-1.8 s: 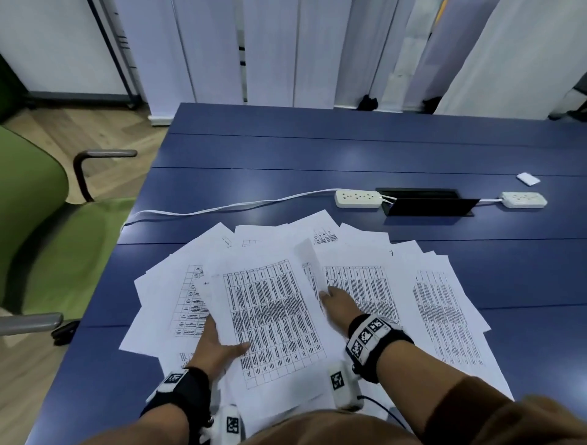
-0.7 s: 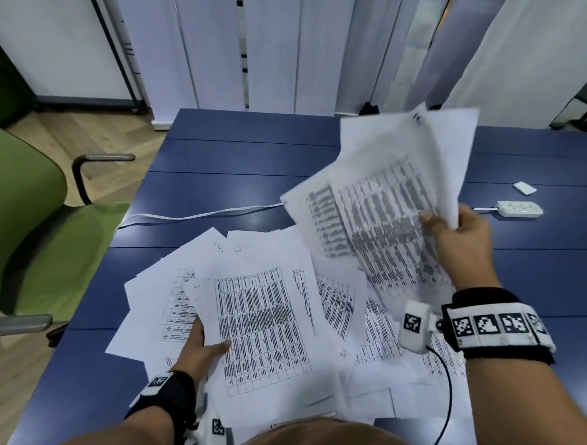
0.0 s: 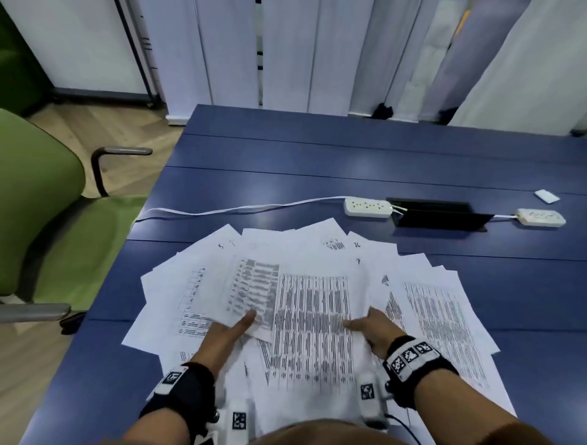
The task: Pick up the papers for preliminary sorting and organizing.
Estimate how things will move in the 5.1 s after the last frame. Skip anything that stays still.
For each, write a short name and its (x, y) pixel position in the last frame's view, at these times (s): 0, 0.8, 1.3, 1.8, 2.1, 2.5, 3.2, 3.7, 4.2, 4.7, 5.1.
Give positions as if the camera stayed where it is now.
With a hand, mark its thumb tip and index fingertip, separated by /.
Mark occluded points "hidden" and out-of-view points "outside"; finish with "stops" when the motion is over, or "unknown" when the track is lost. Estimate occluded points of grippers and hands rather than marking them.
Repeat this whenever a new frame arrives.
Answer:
stack of printed papers: (298, 330) (279, 326) (261, 333) (276, 335) (291, 338) (294, 313) (282, 326) (301, 233) (285, 249) (203, 320) (217, 332)
bunch of printed sheets: (307, 321) (346, 312) (346, 295) (339, 321) (301, 337) hidden hidden hidden hidden hidden hidden
bunch of printed sheets: hidden hidden hidden hidden hidden hidden hidden hidden hidden (326, 327) (305, 303)
left hand: (254, 310)/(254, 315) (241, 302)/(232, 307) (215, 300)/(212, 299) (254, 292)/(234, 282) (241, 303)/(205, 293) (241, 319)/(231, 326) (256, 336)/(245, 315) (260, 270)/(256, 271) (257, 275)/(254, 267) (184, 339)/(173, 344) (189, 340)/(164, 341)
right hand: (342, 326)/(347, 318) (361, 297)/(374, 293) (391, 278)/(392, 271) (371, 282)/(368, 285) (328, 295)/(343, 288) (342, 289)/(355, 289) (322, 319)/(330, 310) (348, 255)/(363, 271) (334, 279)/(343, 246) (353, 312)/(380, 316) (319, 297)/(332, 293)

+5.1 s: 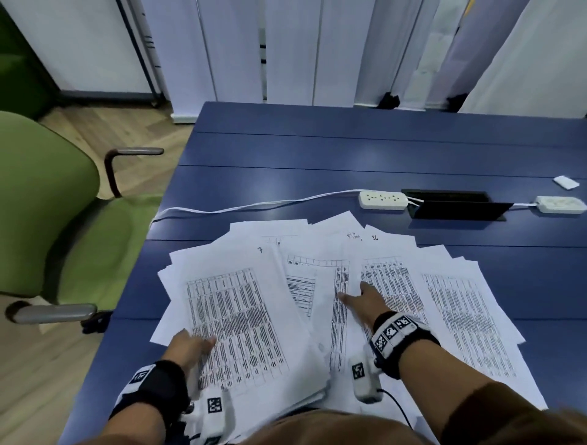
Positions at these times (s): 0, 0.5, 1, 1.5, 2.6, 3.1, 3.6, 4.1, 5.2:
stack of printed papers: (240, 328) (259, 333) (267, 334) (312, 334) (323, 322) (301, 308) (351, 309) (356, 298) (295, 320)
bunch of printed sheets: (326, 298) (354, 269) (397, 202) (326, 324) (350, 307) hidden hidden hidden hidden
left hand: (214, 337)/(188, 338) (232, 338)/(209, 327) (243, 336)/(213, 291) (244, 310)/(253, 318) (260, 335)/(255, 335) (265, 321)/(239, 307) (335, 305)/(296, 284) (326, 308)/(310, 293) (280, 328)/(255, 302)
right hand: (340, 292)/(352, 287) (411, 256)/(415, 248) (481, 214)/(487, 198) (389, 324)/(401, 319) (384, 322)/(403, 302) (378, 307)/(407, 296) (373, 307)/(396, 288) (421, 233)/(432, 218) (424, 210)/(418, 199)

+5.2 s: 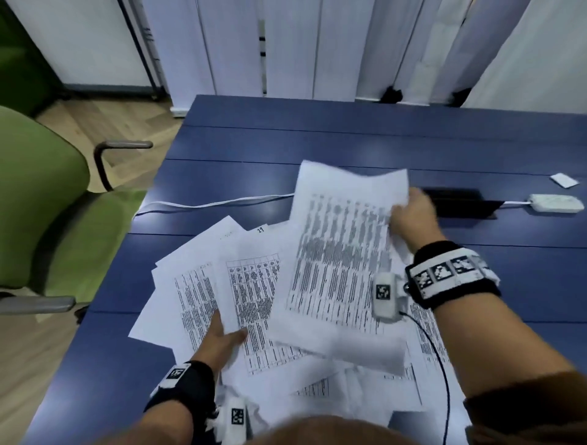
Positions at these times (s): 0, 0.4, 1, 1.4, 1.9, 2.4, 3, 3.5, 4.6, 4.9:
stack of printed papers: (268, 317) (286, 324) (277, 304) (275, 313) (276, 330) (280, 310) (274, 312) (286, 315) (296, 335) (304, 317)
bunch of printed sheets: (449, 313) (449, 313) (449, 313) (449, 313) (449, 313) (449, 313) (396, 279) (423, 311) (362, 208) (307, 306)
left hand: (251, 325)/(229, 297) (256, 314)/(233, 300) (250, 331)/(238, 302) (246, 334)/(238, 310) (237, 304)/(223, 284) (254, 330)/(237, 303) (246, 332)/(234, 310) (261, 335)/(235, 291) (266, 317)/(270, 299) (254, 297)/(257, 311)
right hand: (400, 207)/(395, 196) (322, 274)/(316, 260) (362, 277)/(361, 283) (377, 287)/(372, 279) (355, 276)/(354, 274) (354, 288)/(372, 278) (448, 298)/(458, 296) (465, 339)/(487, 335) (413, 241)/(419, 230) (362, 316)/(367, 296)

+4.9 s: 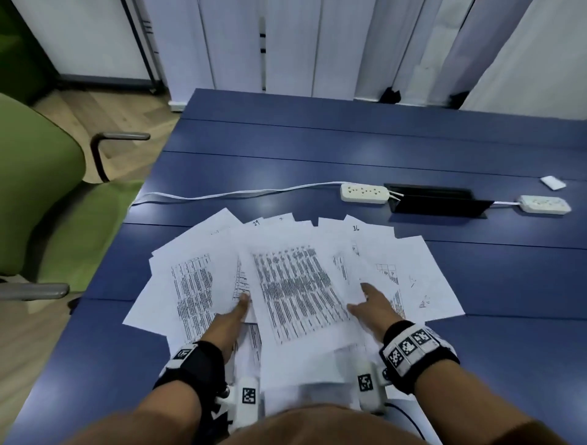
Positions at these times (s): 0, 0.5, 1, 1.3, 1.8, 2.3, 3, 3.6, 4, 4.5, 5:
stack of printed papers: (295, 307) (299, 301) (296, 302) (276, 304) (269, 303) (262, 306) (270, 316) (286, 318) (296, 314) (297, 314) (289, 314)
bunch of printed sheets: (298, 295) (311, 287) (304, 288) hidden hidden hidden hidden hidden hidden hidden hidden
bunch of printed sheets: hidden hidden hidden (354, 282) (353, 282) (399, 204) (271, 320) (295, 318) hidden hidden hidden
left hand: (246, 286)/(250, 301) (247, 298)/(242, 311) (228, 273)/(243, 287) (257, 308)/(229, 288) (246, 313)/(221, 294) (238, 314)/(197, 276) (219, 270)/(235, 283) (236, 283)/(215, 284) (248, 323)/(213, 296) (267, 322)/(216, 292) (246, 324)/(223, 301)
right hand: (352, 307)/(358, 289) (375, 283)/(373, 281) (344, 295)/(348, 291) (315, 314)/(323, 289) (360, 292)/(368, 286) (453, 206)/(448, 201) (317, 278)/(308, 258) (325, 260)/(320, 267) (403, 292)/(435, 300) (377, 301)/(387, 304) (388, 310)/(391, 310)

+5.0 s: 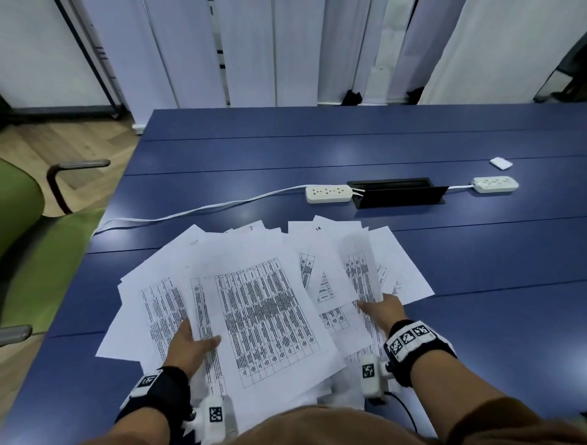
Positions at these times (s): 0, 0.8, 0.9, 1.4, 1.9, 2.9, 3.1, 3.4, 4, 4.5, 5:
stack of printed papers: (266, 321) (252, 325) (259, 314) (235, 308) (201, 340) (235, 326) (237, 332) (236, 330) (242, 318) (245, 331) (208, 328)
bunch of printed sheets: hidden hidden hidden hidden hidden hidden hidden hidden hidden (302, 268) (291, 284)
left hand: (221, 338)/(198, 319) (209, 318)/(173, 305) (207, 311)/(186, 311) (208, 323)/(184, 294) (170, 365)/(149, 334) (208, 321)/(214, 322) (218, 336)/(202, 347) (205, 342)/(206, 337) (199, 323)/(196, 322) (207, 342)/(191, 321) (164, 350)/(157, 325)
right hand: (359, 303)/(362, 303) (314, 265)/(317, 264) (301, 283)/(314, 273) (320, 283)/(343, 276) (306, 291)/(317, 294) (280, 294)/(288, 279) (293, 297)/(309, 285) (344, 275)/(337, 266) (286, 260)/(296, 243) (289, 286)/(299, 273) (312, 293)/(318, 296)

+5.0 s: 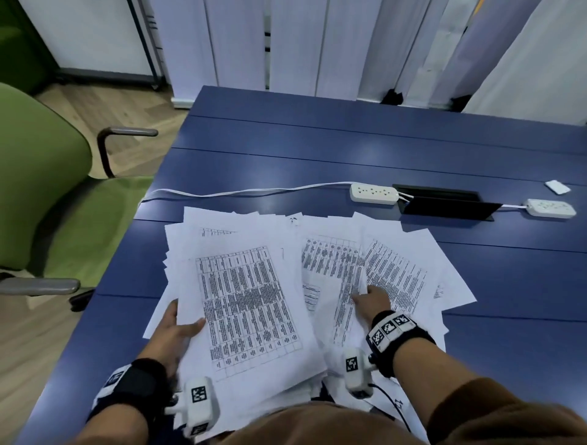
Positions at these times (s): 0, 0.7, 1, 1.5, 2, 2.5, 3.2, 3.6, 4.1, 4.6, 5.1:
stack of printed papers: (248, 310) (236, 304) (250, 305) (261, 302) (264, 303) (280, 296) (276, 300) (274, 300) (278, 300) (266, 296) (268, 286)
bunch of printed sheets: (332, 280) (331, 242) (383, 191) (298, 285) (333, 285) hidden hidden hidden hidden hidden hidden
left hand: (206, 325)/(200, 300) (194, 322)/(187, 292) (214, 314)/(197, 269) (237, 295)/(227, 306) (236, 309)/(228, 305) (237, 305)/(222, 309) (241, 307)/(226, 314) (232, 306)/(228, 314) (213, 297)/(212, 298) (244, 309)/(217, 285) (244, 318)/(231, 293)
right hand: (353, 293)/(357, 296) (366, 258)/(376, 254) (430, 224)/(437, 216) (332, 313)/(335, 300) (364, 282)/(366, 281) (339, 280)/(339, 268) (308, 294)/(326, 279) (306, 291)/(321, 280) (344, 304)/(349, 304) (325, 312)/(316, 293) (407, 296)/(451, 317)

